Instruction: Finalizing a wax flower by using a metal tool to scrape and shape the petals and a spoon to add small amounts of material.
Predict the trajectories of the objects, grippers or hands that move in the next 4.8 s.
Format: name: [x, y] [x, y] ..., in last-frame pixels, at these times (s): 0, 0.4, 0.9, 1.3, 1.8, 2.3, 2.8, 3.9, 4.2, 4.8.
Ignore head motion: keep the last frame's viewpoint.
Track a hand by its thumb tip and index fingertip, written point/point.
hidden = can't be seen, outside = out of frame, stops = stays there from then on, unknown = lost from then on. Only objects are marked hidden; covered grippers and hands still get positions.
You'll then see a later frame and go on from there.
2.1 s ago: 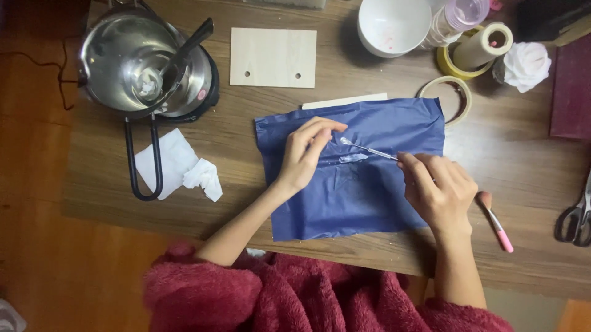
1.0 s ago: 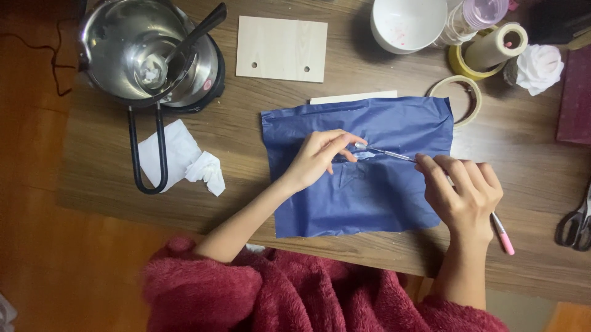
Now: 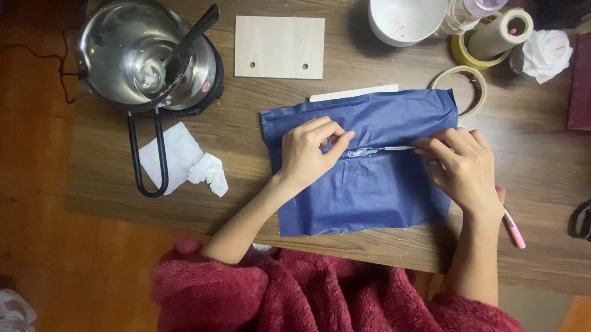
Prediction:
thin metal sculpting tool: [410, 148] [409, 148] [411, 149] [417, 147] [382, 156] [378, 156] [380, 155] [387, 155] stops
small white wax scrap: [363, 149] [365, 150] [366, 150] [365, 147] [343, 133] [341, 132] [340, 131] [344, 136] stops
left hand: [350, 130]/[336, 145] [351, 130]/[339, 144] [350, 130]/[339, 143] [349, 131]/[344, 139] [361, 143]/[362, 128] [347, 130]/[354, 125] [350, 132]/[351, 121] [357, 143]/[351, 125] [350, 135]/[349, 127] [357, 143]/[350, 124]
right hand: [424, 144]/[417, 147] [421, 145]/[418, 147] [426, 145]/[421, 147] [429, 146]/[424, 146] [386, 160]/[382, 154] [381, 158]/[378, 154] [386, 156]/[383, 152] [404, 154]/[395, 151] stops

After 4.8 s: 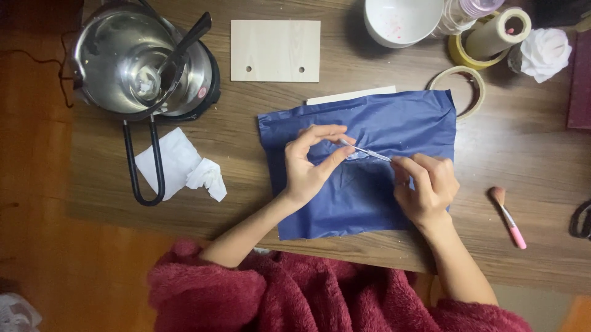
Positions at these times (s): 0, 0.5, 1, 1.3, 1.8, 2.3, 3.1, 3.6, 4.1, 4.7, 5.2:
small white wax scrap: [344, 142] [341, 139] [338, 137] [340, 137] [342, 138] [338, 136] [337, 135] [339, 138] [345, 135] [344, 130] [346, 135]
left hand: [354, 147]/[347, 128] [353, 145]/[345, 127] [347, 142]/[345, 127] [345, 140]/[344, 128] [347, 143]/[348, 125] [346, 140]/[347, 127] [347, 138]/[352, 131] [348, 142]/[352, 142] [347, 138]/[356, 139] [351, 139]/[357, 127] [344, 133]/[352, 135]
right hand: [405, 157]/[395, 157] [400, 155]/[394, 159] [400, 159]/[392, 161] [397, 157]/[395, 162] [392, 156]/[390, 156] [390, 156]/[389, 155] [389, 156]/[391, 155] [382, 161]/[384, 159] [382, 160]/[384, 158] [391, 154]/[386, 152] [397, 157]/[394, 156]

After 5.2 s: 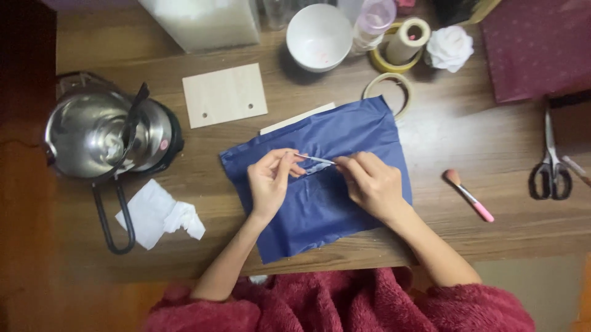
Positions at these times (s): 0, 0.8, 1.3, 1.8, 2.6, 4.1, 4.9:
thin metal sculpting tool: [331, 162] [343, 156] [346, 151] [353, 144] [377, 150] [355, 154] [352, 156]
left hand: [291, 153]/[299, 153] [126, 160]/[140, 164] [85, 131]/[84, 139] [236, 175]/[235, 187] [321, 171]/[322, 161] [325, 178]/[321, 151] [324, 178]/[320, 152]
right hand: [340, 163]/[338, 163] [352, 159]/[348, 156] [357, 150]/[350, 151] [358, 145]/[352, 145] [399, 145]/[381, 150] [362, 146]/[361, 153] [359, 148]/[359, 157]

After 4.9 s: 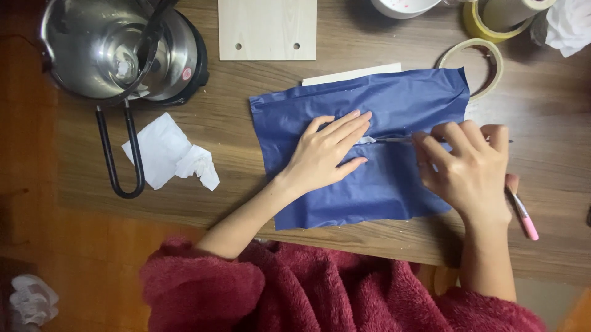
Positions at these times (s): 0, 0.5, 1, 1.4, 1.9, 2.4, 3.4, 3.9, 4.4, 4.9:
thin metal sculpting tool: [412, 139] [407, 140] [402, 141] [400, 140] [398, 141] [401, 140] [415, 140] [416, 140] [389, 152] [385, 153]
white wax petal strip: [367, 140] [367, 140] [367, 140] [367, 140] [367, 140] [361, 140] [365, 133] [368, 133] [363, 128] [359, 122]
left hand: [366, 156]/[370, 125] [365, 157]/[369, 125] [365, 156]/[370, 125] [365, 157]/[370, 125] [364, 149]/[370, 125] [359, 143]/[364, 133] [349, 137]/[351, 136] [360, 136]/[357, 139] [358, 132]/[358, 134] [354, 131]/[357, 132]
right hand: [424, 132]/[421, 143] [418, 138]/[411, 140] [412, 135]/[411, 142] [411, 135]/[407, 142] [403, 133]/[407, 139] [407, 133]/[414, 142] [427, 137]/[426, 138] [428, 139]/[428, 139] [397, 154]/[399, 152] [391, 160]/[397, 150]

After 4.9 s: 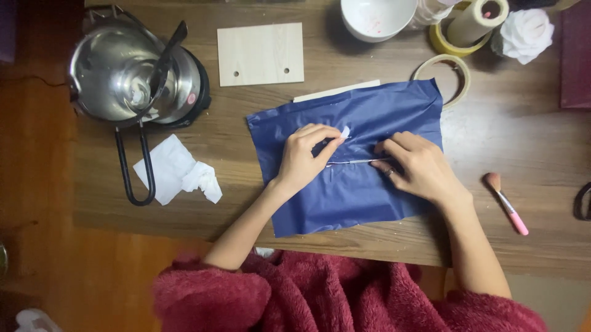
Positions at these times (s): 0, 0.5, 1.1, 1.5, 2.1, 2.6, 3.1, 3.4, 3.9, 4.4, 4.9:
white wax petal strip: [345, 132] [340, 131] [367, 153] [365, 148] [359, 151] [359, 151] [357, 151] [352, 150] [360, 161] [356, 156] [353, 160]
left hand: [339, 139]/[342, 139] [335, 136]/[339, 133] [359, 154]/[367, 154] [357, 148]/[365, 143] [358, 153]/[362, 138] [358, 155]/[361, 147] [353, 150]/[358, 146] [350, 145]/[357, 141] [357, 160]/[364, 153] [360, 160]/[365, 151] [359, 163]/[362, 167]
right hand: [376, 164]/[380, 154] [375, 164]/[383, 151] [371, 149]/[363, 143] [363, 156]/[367, 140] [367, 152]/[364, 146] [362, 152]/[366, 140] [359, 154]/[363, 143] [356, 153]/[358, 142] [362, 157]/[361, 158] stops

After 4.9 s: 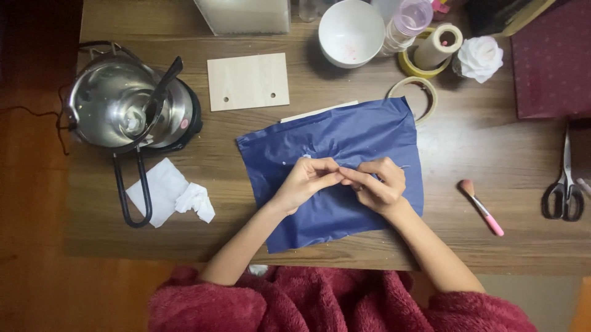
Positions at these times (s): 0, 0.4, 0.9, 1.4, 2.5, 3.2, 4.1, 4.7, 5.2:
left hand: [345, 176]/[348, 180] [344, 172]/[348, 176] [346, 177]/[349, 181] [348, 176]/[355, 179] [350, 175]/[353, 179] [344, 167]/[344, 171] [338, 164]/[342, 169] [346, 165]/[349, 170] [347, 168]/[348, 179]
right hand: [347, 173]/[343, 170] [346, 170]/[344, 166] [354, 183]/[343, 175] [366, 191]/[353, 176] [364, 178]/[353, 172] [424, 243]/[403, 239] [347, 168]/[351, 157] [346, 168]/[347, 160] [360, 175]/[347, 163]

